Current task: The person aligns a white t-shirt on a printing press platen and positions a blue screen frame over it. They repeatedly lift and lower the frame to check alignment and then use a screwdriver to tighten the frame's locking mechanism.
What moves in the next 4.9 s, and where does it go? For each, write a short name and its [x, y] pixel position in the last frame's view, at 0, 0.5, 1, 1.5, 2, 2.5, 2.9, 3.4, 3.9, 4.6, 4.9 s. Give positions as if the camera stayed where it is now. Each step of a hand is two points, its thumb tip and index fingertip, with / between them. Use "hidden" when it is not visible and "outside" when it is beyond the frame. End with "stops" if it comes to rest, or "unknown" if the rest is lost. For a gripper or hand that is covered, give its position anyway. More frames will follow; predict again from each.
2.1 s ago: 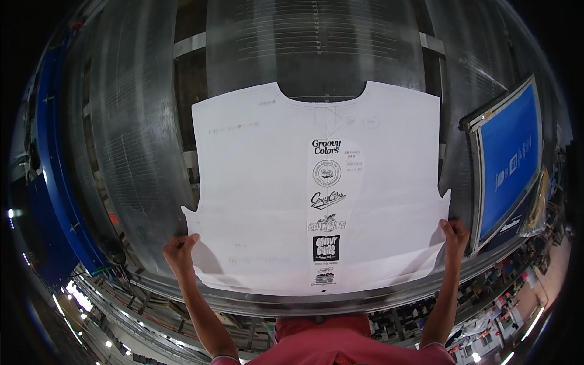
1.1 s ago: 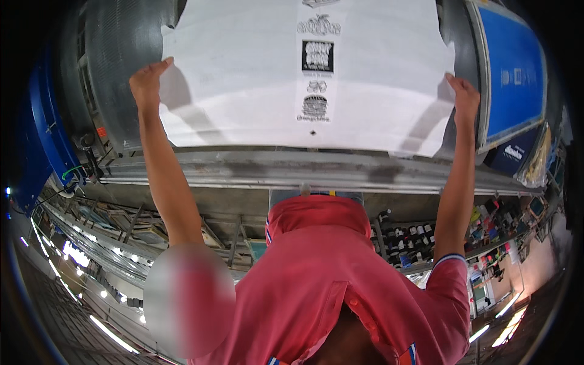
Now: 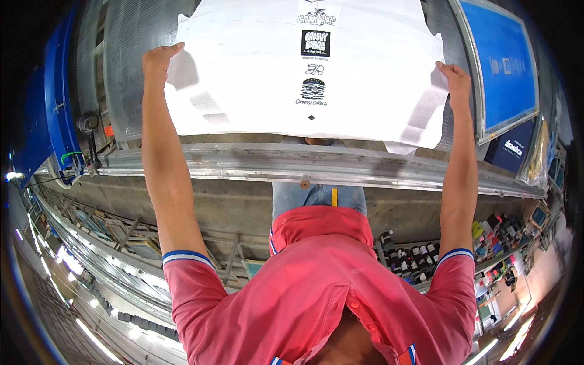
white t-shirt panel with black logos: [312, 38] [313, 24] [316, 33] [315, 36] [313, 45] [314, 29] [313, 32] [315, 22] [314, 30] stops
left hand: [181, 45]/[175, 51] [181, 53]/[174, 64] [178, 72]/[171, 80] [175, 74]/[167, 83] [187, 54]/[164, 43] [352, 2]/outside [353, 2]/outside [325, 38]/[326, 19] [318, 55]/[322, 31] [311, 80]/[310, 44] [229, 81]/[191, 73]
right hand: [437, 62]/[441, 72] [435, 68]/[440, 79] [440, 90]/[445, 100] [443, 89]/[448, 100] [436, 84]/[443, 96] [437, 87]/[445, 98] [437, 90]/[445, 100] [435, 69]/[447, 68] [324, 82]/[320, 61] [310, 112]/[313, 83] [320, 106]/[323, 86]

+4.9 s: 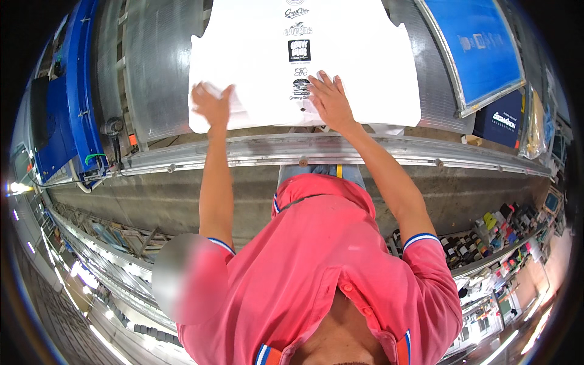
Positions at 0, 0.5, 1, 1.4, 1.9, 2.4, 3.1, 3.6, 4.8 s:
white t-shirt panel with black logos: [299, 41] [299, 44] [303, 52] [301, 53] [305, 53] [302, 37] [300, 37] stops
left hand: [237, 87]/[206, 82] [196, 101]/[188, 107] [199, 98]/[194, 102] [198, 100]/[192, 104] [198, 100]/[191, 104] [194, 100]/[193, 102] [174, 94]/[175, 93] [187, 103]/[181, 107] [207, 102]/[191, 105]
right hand: [312, 100]/[313, 84] [358, 94]/[374, 75] [302, 85]/[305, 62] [300, 85]/[303, 62] [301, 96]/[304, 75] [412, 100]/[425, 106] [436, 96]/[436, 95] [415, 102]/[417, 108] [329, 112]/[331, 100]

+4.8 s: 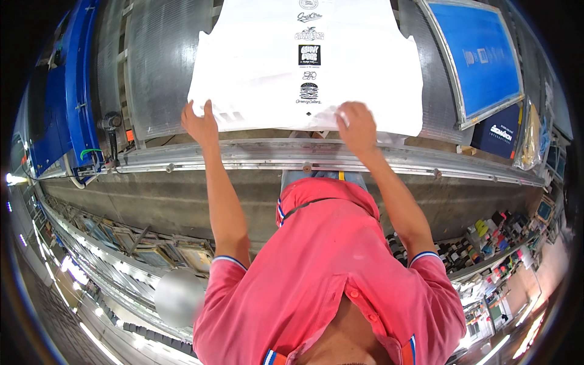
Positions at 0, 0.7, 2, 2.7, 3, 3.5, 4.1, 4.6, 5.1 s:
left hand: [211, 101]/[194, 103] [202, 94]/[192, 98] [201, 96]/[191, 99] [202, 95]/[192, 98] [202, 98]/[190, 107] [202, 102]/[193, 109] [199, 96]/[178, 90] [332, 101]/[334, 74] [311, 105]/[320, 74]
right hand: [335, 119]/[337, 107] [413, 102]/[431, 105] [416, 115]/[418, 118] [416, 115]/[419, 120] [415, 118]/[420, 124] [414, 120]/[421, 132] [414, 117]/[420, 122] [412, 113]/[419, 117] [416, 113]/[419, 117]

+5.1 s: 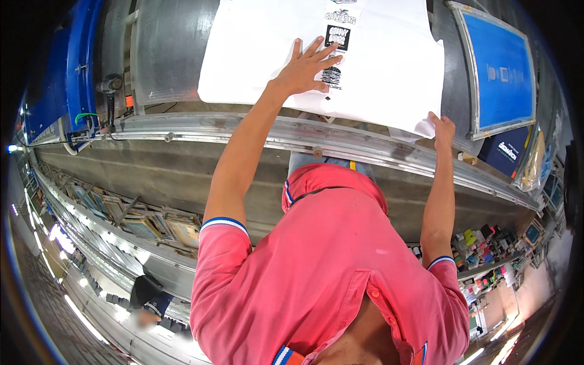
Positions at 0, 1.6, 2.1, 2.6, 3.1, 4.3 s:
white t-shirt panel with black logos: [332, 33] [336, 23] [338, 19] [332, 20] [344, 27] [338, 20]
blue screen printing frame: [499, 74] [499, 74] [499, 74] [499, 74] [499, 74] [365, 12]
left hand: [327, 89]/[341, 59] [325, 102]/[334, 55] [325, 106]/[334, 60] [339, 32]/[320, 8] [322, 27]/[308, 3] [255, 46]/[265, 43]
right hand: [430, 113]/[432, 118] [329, 29]/[336, 8] outside outside [453, 87]/[465, 86] [429, 98]/[428, 99]

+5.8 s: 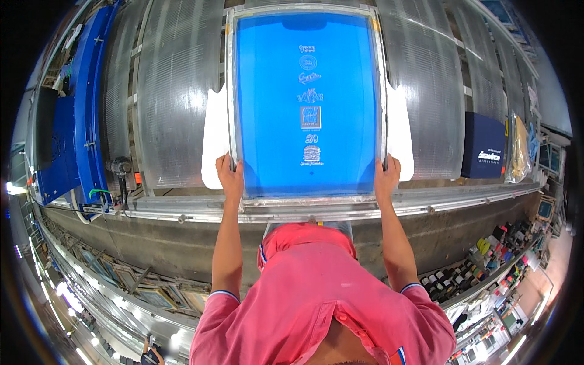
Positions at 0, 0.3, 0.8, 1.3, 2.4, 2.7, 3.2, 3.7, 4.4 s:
blue screen printing frame: [308, 100] [309, 100] [307, 97] [309, 100] [310, 101] [309, 94] [308, 105] [308, 123] [310, 127]
left hand: [240, 163]/[230, 152] [240, 166]/[230, 155] [237, 174]/[227, 165] [236, 178]/[224, 169] [235, 175]/[225, 166] [233, 174]/[223, 161] [228, 162]/[223, 156] [239, 157]/[226, 149] [236, 157]/[225, 148]
right hand: [377, 160]/[386, 154] [379, 165]/[388, 158] [381, 173]/[389, 165] [383, 179]/[394, 173] [383, 175]/[393, 171] [385, 172]/[394, 162] [385, 161]/[392, 154] stops

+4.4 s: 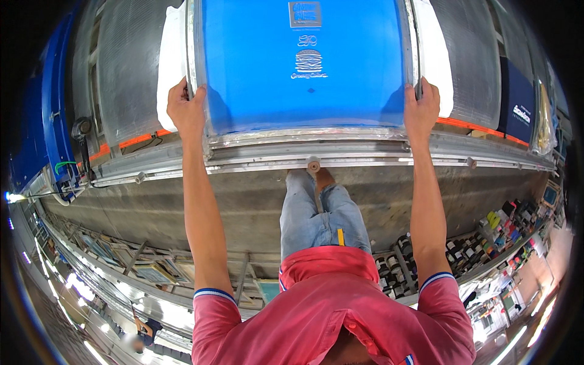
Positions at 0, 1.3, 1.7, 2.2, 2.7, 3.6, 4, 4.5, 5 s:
blue screen printing frame: [306, 36] [304, 37] [304, 38] [305, 38] [303, 11] [303, 11] [301, 32] [300, 8] [302, 36]
left hand: [203, 86]/[190, 78] [203, 81]/[189, 77] [202, 85]/[190, 80] [201, 85]/[191, 79] [201, 91]/[190, 81] [216, 108]/[189, 92] outside outside unknown
right hand: [409, 86]/[422, 79] [411, 83]/[425, 79] [412, 86]/[425, 82] [411, 86]/[425, 82] [408, 90]/[422, 85] [410, 106]/[420, 102] [411, 114]/[422, 108] [408, 105]/[422, 95] [411, 105]/[424, 96]

